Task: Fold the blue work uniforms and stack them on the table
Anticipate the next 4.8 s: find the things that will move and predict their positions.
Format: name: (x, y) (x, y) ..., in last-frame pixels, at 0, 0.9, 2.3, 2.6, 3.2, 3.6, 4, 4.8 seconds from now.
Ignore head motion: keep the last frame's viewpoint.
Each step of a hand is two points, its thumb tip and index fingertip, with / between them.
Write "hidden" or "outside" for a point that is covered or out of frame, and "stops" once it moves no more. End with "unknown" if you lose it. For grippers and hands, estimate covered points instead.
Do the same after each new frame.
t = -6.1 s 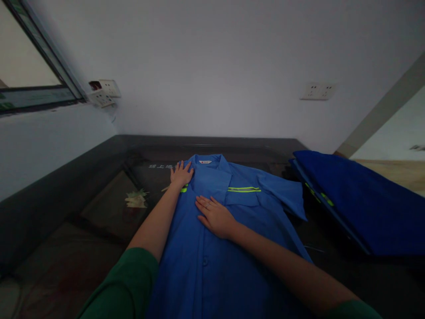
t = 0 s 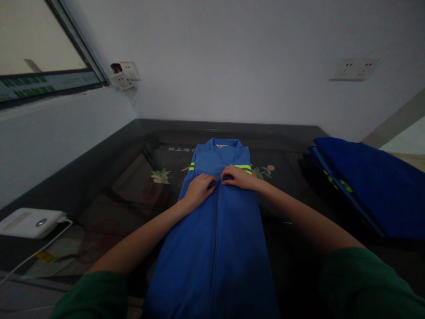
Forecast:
left hand: (214, 186)/(217, 184) (215, 188)/(219, 187) (223, 203)/(225, 187) (228, 198)/(229, 184) (233, 200)/(232, 180) (232, 197)/(232, 179) (223, 217)/(224, 195) (220, 210)/(219, 192)
right hand: (222, 184)/(221, 181) (220, 183)/(220, 182) (229, 187)/(226, 176) (230, 171)/(229, 163) (236, 157)/(241, 151) (237, 155)/(240, 148) (213, 174)/(214, 163) (209, 174)/(204, 165)

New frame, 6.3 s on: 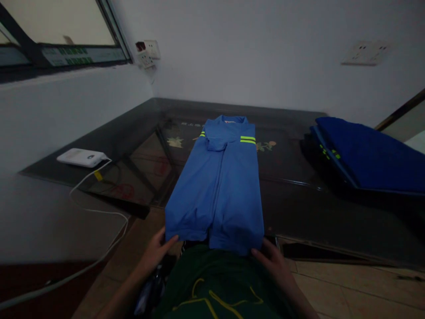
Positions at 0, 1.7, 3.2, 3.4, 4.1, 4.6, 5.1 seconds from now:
light blue work shirt with reflective stripes: (220, 180) (258, 155) (233, 159) (234, 155) stops
left hand: (180, 234)/(180, 224) (209, 114)/(204, 105) (227, 136)/(229, 130) (224, 137)/(224, 130) (227, 155)/(230, 146) (232, 167)/(236, 156) (209, 155)/(213, 149)
right hand: (252, 247)/(248, 238) (398, 103)/(393, 97) (235, 135)/(234, 130) (237, 137)/(238, 130) (238, 157)/(236, 147) (247, 162)/(245, 150) (259, 171)/(254, 166)

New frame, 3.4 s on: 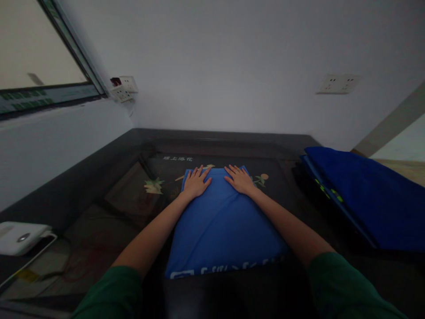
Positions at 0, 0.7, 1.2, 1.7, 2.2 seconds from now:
left hand: (211, 180)/(209, 170) (214, 209)/(218, 195) (221, 236)/(226, 215) (191, 215)/(197, 203) (191, 171)/(189, 175)
right hand: (225, 179)/(225, 169) (228, 213)/(225, 196) (239, 224)/(236, 203) (256, 236)/(249, 223) (243, 167)/(245, 173)

